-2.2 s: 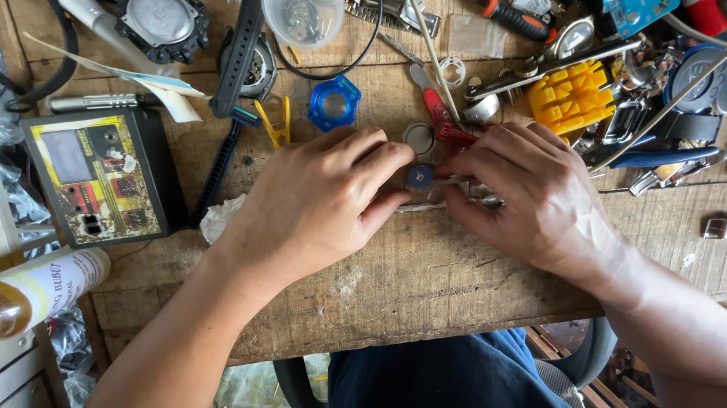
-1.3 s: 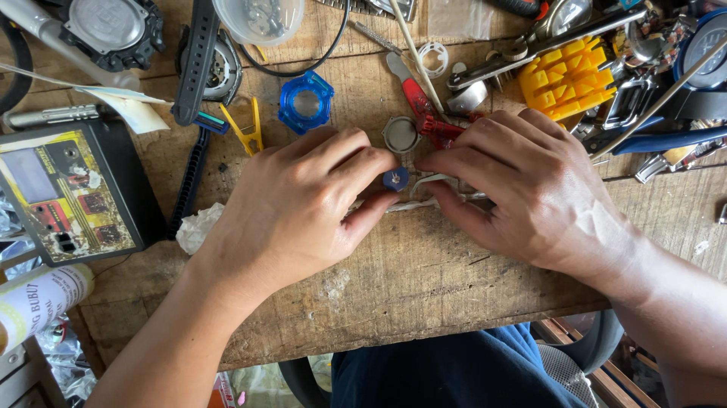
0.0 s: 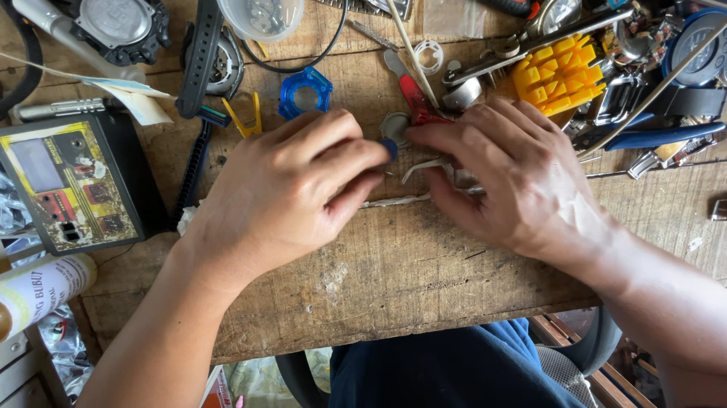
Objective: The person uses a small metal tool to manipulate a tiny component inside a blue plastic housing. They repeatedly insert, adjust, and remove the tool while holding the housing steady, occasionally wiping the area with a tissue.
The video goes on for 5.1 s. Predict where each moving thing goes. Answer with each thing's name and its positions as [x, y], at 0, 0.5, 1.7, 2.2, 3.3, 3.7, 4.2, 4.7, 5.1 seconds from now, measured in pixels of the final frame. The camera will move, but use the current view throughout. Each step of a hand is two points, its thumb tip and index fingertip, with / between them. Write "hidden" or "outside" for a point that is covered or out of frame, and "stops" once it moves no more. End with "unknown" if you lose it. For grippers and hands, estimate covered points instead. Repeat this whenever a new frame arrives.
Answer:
small round blue watch dial with movement: [389, 150] [387, 149] [387, 149] [387, 149] [387, 149] [384, 155] [378, 168] stops
curved metal tweezers: [449, 165] [463, 161] [469, 185] [474, 191] hidden hidden [468, 151] [445, 151] [441, 152]
left hand: [377, 173]/[378, 159] [377, 206]/[385, 175] [411, 221]/[395, 202] [417, 241]/[402, 214] [405, 182]/[378, 132] [392, 173]/[379, 146] [382, 187]/[376, 158] [378, 183]/[370, 163] [380, 184]/[367, 163]
right hand: [425, 165]/[418, 137] [457, 153]/[447, 143] [464, 194]/[455, 168] [458, 208]/[451, 186] [464, 144]/[463, 149] [454, 145]/[453, 151] [435, 171]/[419, 156] [432, 163]/[413, 159] [437, 166]/[413, 163]

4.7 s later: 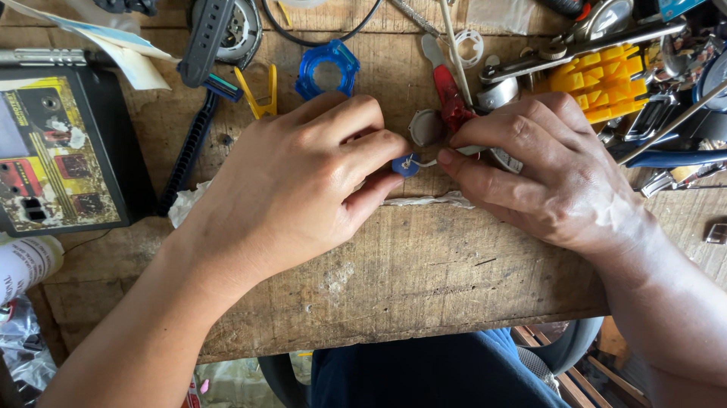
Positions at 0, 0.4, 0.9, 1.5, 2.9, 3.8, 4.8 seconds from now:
curved metal tweezers: [475, 151] [470, 151] [470, 153] [469, 155] [472, 159] [473, 152] [507, 179]
right hand: [456, 162]/[440, 156] [464, 166]/[439, 160] [465, 166]/[440, 160] [460, 166]/[438, 163] [462, 165]/[437, 162] [453, 154]/[438, 155] [481, 170]/[487, 149]

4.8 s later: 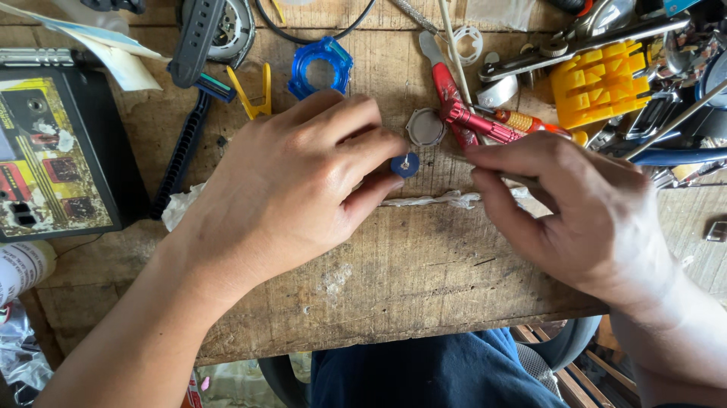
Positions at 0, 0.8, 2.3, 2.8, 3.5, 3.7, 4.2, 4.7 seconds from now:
curved metal tweezers: [509, 178] [496, 202] [485, 191] [509, 185] [494, 172] [493, 175] [511, 174] [530, 173]
right hand: [482, 169]/[489, 147] [469, 209]/[456, 191] [444, 182]/[450, 170] [458, 186]/[484, 167] [459, 171]/[434, 162] [457, 163]/[427, 161] [444, 165]/[421, 166] [459, 174]/[429, 163]

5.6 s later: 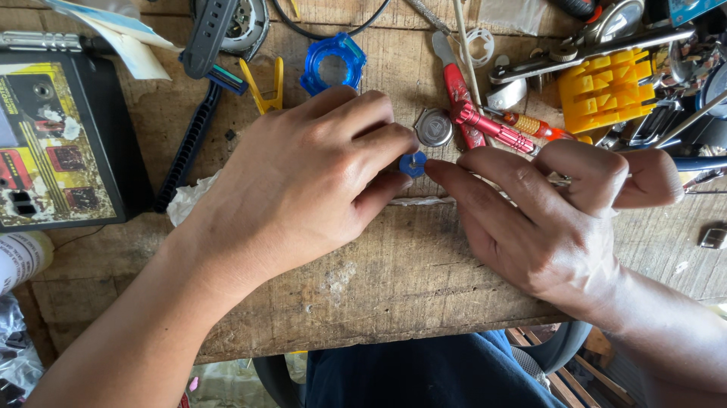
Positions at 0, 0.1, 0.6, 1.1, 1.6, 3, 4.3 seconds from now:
small round blue watch dial with movement: [413, 164] [414, 164] [413, 165] [413, 165] [412, 166] [414, 162] [435, 163]
curved metal tweezers: [551, 180] [551, 180] [549, 180] [550, 179] [545, 189] hidden [507, 191]
left hand: [402, 181]/[398, 151] [402, 181]/[398, 151] [402, 181]/[395, 154] [401, 178]/[398, 152] [401, 178]/[395, 151] [405, 176]/[400, 149] [424, 186]/[434, 151]
right hand: [461, 173]/[439, 160] [458, 176]/[439, 160] [457, 178]/[437, 164] [466, 181]/[438, 162] [454, 180]/[434, 165] [459, 167]/[450, 163] [458, 172]/[475, 159]

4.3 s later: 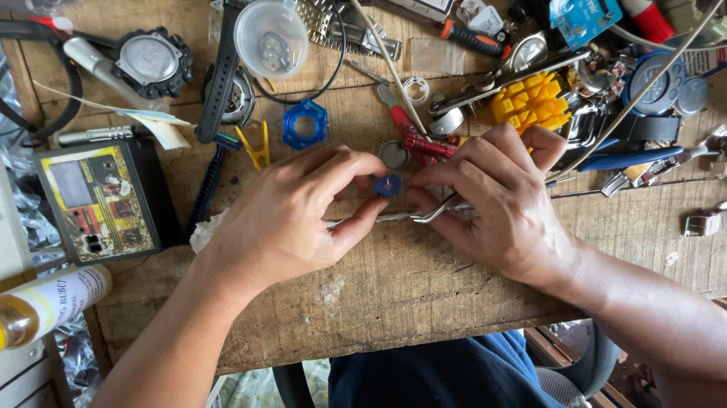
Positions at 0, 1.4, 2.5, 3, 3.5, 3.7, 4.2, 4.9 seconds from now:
curved metal tweezers: [451, 201] [468, 210] [476, 208] [478, 201] [480, 203] [478, 198] stops
left hand: [383, 205]/[383, 176] [407, 216]/[391, 189] [409, 213]/[390, 185] [404, 213]/[391, 183] [410, 213]/[390, 186] stops
right hand: [411, 190]/[420, 178] [419, 195]/[431, 187] [426, 201]/[430, 184] [432, 207]/[431, 176] [423, 200]/[432, 182] [435, 203]/[434, 177] [433, 207]/[439, 179] [436, 203]/[435, 185]

